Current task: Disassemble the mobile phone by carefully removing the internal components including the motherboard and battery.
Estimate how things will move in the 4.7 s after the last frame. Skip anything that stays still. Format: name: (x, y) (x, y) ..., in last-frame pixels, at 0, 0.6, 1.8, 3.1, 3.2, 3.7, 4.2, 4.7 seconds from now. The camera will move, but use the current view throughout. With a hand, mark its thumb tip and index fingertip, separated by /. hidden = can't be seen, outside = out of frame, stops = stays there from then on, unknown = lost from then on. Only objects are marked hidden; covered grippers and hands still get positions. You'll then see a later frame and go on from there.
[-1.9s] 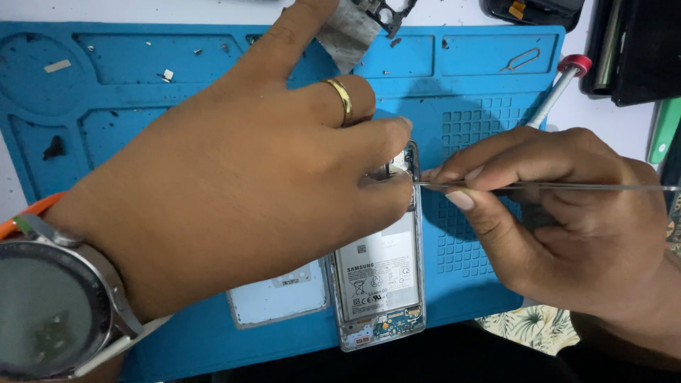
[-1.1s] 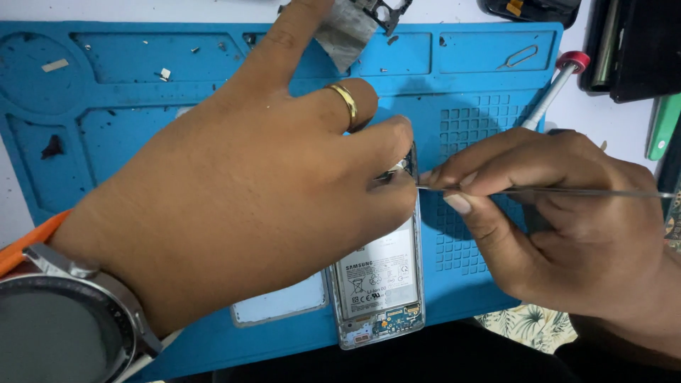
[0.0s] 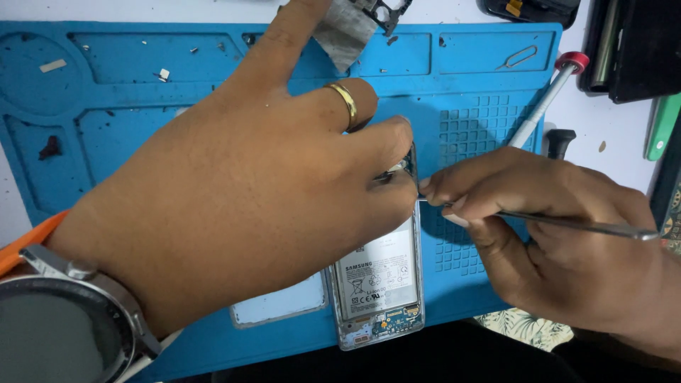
opened Samsung phone: (378, 250) (376, 250) (374, 244) (374, 246) (374, 246) (371, 264) stops
metal tweezers: (541, 218) (537, 210) (555, 167) (550, 153) (552, 156) (545, 156) (543, 144) (554, 149)
left hand: (344, 185)/(362, 202) (347, 181)/(360, 200) (333, 172)/(360, 185) (324, 154)/(347, 177) (321, 177)/(372, 175) (317, 154)/(330, 154) (273, 263)/(270, 221) (250, 227)/(215, 226)
right hand: (476, 222)/(463, 210) (471, 220)/(458, 193) (454, 181)/(469, 162) (462, 178)/(466, 161) (461, 184)/(464, 157) (460, 184)/(468, 155) (446, 167)/(459, 161) (462, 187)/(484, 145)

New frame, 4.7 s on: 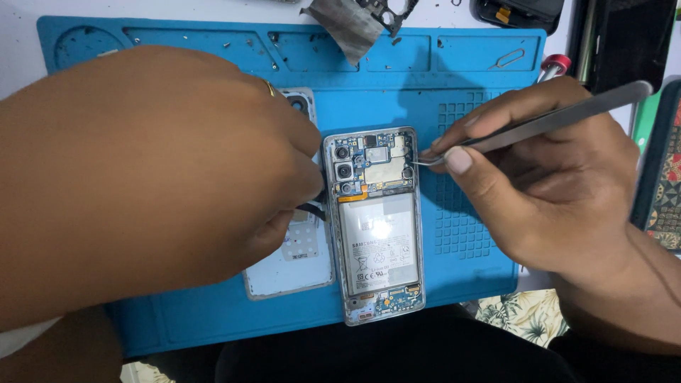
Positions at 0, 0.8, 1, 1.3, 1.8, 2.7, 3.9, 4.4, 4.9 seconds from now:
opened Samsung phone: (375, 226) (375, 226) (375, 226) (375, 226) (380, 230) (402, 193) stops
metal tweezers: (532, 126) (499, 127) (502, 126) (512, 119) (557, 75) (535, 103) (457, 180) (448, 178) (437, 194)
black MAIN flex cable: (306, 209) (430, 125) (436, 152) (452, 145) (494, 95) (470, 132) (428, 203) stops
left hand: (269, 203)/(238, 202) (376, 167)/(405, 170) (343, 187)/(424, 192) (346, 174)/(431, 184) (330, 271)/(388, 221) (338, 222)/(385, 139) (360, 171)/(301, 172) (354, 181)/(333, 165) (354, 178)/(326, 161)
right hand: (456, 162)/(474, 125) (452, 164)/(441, 88) (453, 164)/(444, 133) (464, 154)/(463, 147) (512, 103)/(504, 101) (481, 130)/(487, 129) (426, 213)/(423, 148) (426, 211)/(422, 143) (429, 217)/(423, 149)

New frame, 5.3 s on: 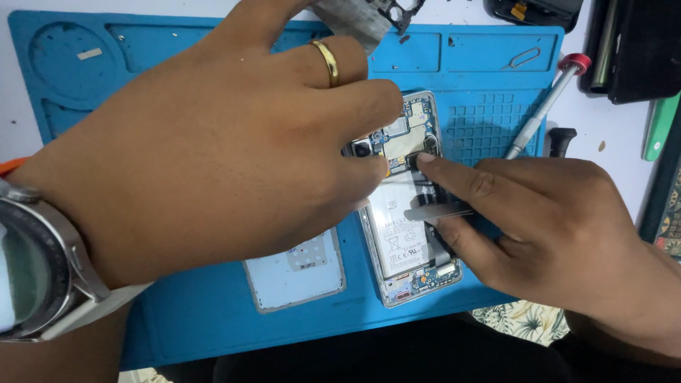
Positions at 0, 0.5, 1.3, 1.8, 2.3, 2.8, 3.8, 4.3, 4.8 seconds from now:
metal tweezers: (442, 212) (436, 214) (433, 214) (432, 222) (448, 206) (471, 192) (519, 142) (539, 129) (553, 118)
left hand: (354, 180)/(328, 175) (353, 180)/(329, 172) (350, 181)/(337, 165) (356, 172)/(319, 175) (359, 185)/(328, 169) (338, 211)/(356, 157) (330, 206)/(320, 169) (338, 224)/(317, 161) (345, 227)/(308, 158)
right hand: (433, 228)/(428, 164) (433, 229)/(429, 162) (435, 234)/(427, 167) (430, 237)/(423, 162) (462, 218)/(436, 148) (462, 217)/(459, 170) (470, 154)/(479, 101) (496, 164)/(484, 89) (518, 162)/(469, 91)

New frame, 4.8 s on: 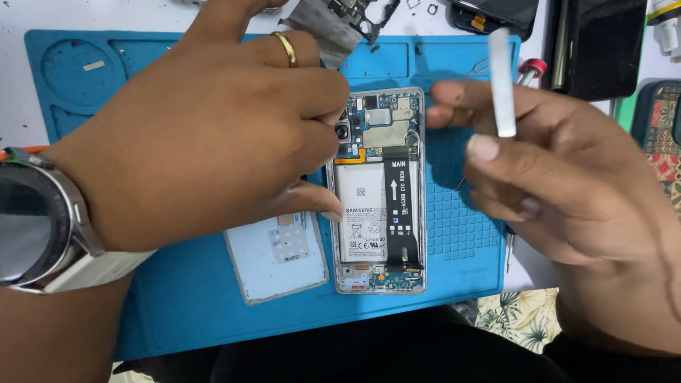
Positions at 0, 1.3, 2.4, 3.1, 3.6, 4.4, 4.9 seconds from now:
opened Samsung phone: (379, 190) (386, 164) (448, 116) (392, 245) (384, 240) (379, 239) (378, 239)
metal tweezers: (504, 112) (499, 83) (570, 52) (434, 134) (431, 146) (376, 221) (372, 219)
black MAIN flex cable: (401, 209) (401, 209) (401, 209) (401, 209) (401, 209) (369, 236) (366, 237)
left hand: (330, 215)/(296, 154) (302, 53)/(325, 37) (337, 86)/(359, 71) (320, 163)/(334, 144) (343, 205)/(336, 165) (331, 205)/(321, 164) (331, 206)/(321, 165)
right hand: (476, 150)/(435, 92) (505, 109)/(445, 123) (532, 83)/(514, 63) (422, 172)/(407, 124) (413, 179)/(415, 127) (385, 227)/(363, 183) (379, 228)/(357, 184)

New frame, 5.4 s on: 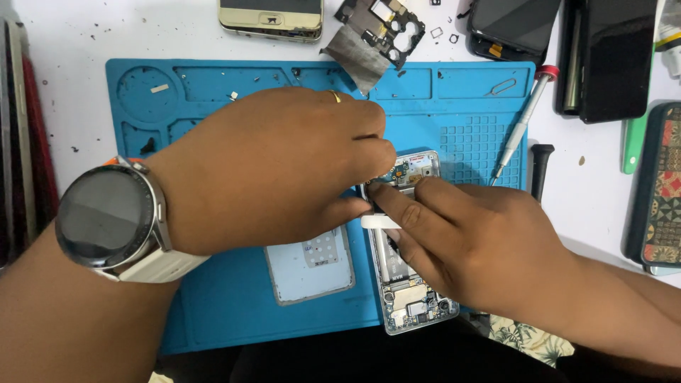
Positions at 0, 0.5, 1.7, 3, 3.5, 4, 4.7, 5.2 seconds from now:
metal tweezers: (387, 221) (421, 220) (427, 215) (461, 183) (464, 183) (483, 151) (469, 142) (471, 152)
black loudspeaker module: hidden hidden (318, 197) (349, 116) (396, 181) (410, 168) (414, 175) (415, 181)
left hand: (355, 215)/(348, 178) (359, 200)/(315, 196) (315, 199)/(282, 171) (361, 170)/(394, 117) (399, 210)/(418, 158) (377, 206)/(431, 145) (388, 177)/(426, 139) (379, 183)/(422, 127)
right hand: (398, 229)/(379, 193) (427, 213)/(409, 185) (419, 222)/(408, 187) (434, 194)/(438, 143) (438, 198)/(431, 175) (441, 178)/(439, 148) (442, 162)/(436, 165) (450, 176)/(437, 169)

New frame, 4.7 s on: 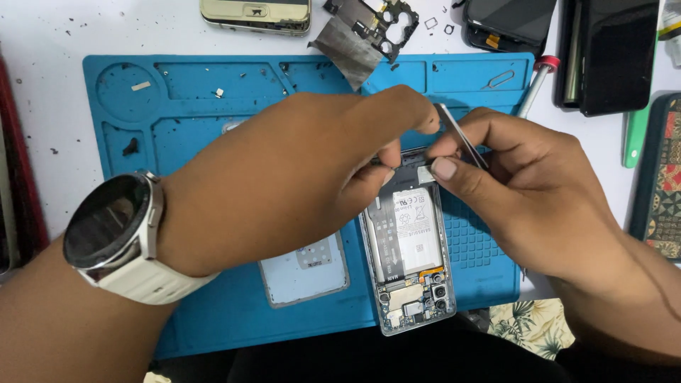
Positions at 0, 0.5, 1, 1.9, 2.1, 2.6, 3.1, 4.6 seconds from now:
metal tweezers: (465, 138) (467, 149) (480, 134) (570, 137) (582, 166) (540, 200) (544, 206) (543, 215)
black loudspeaker module: (406, 176) (407, 183) (405, 176) (418, 166) (418, 170) (418, 176) (418, 180) (419, 187)
left hand: (380, 176)/(419, 136) (371, 183)/(414, 124) (368, 143)/(387, 90) (400, 175)/(401, 240) (411, 176)/(401, 241) (410, 178)/(406, 245) (416, 183)/(415, 247) (412, 190)/(415, 249)
right hand: (437, 160)/(432, 163) (445, 175)/(432, 167) (454, 160)/(445, 155) (578, 127)/(533, 132) (677, 154)/(619, 133) (486, 199)/(546, 187) (479, 204)/(516, 203) (527, 243)/(505, 206)

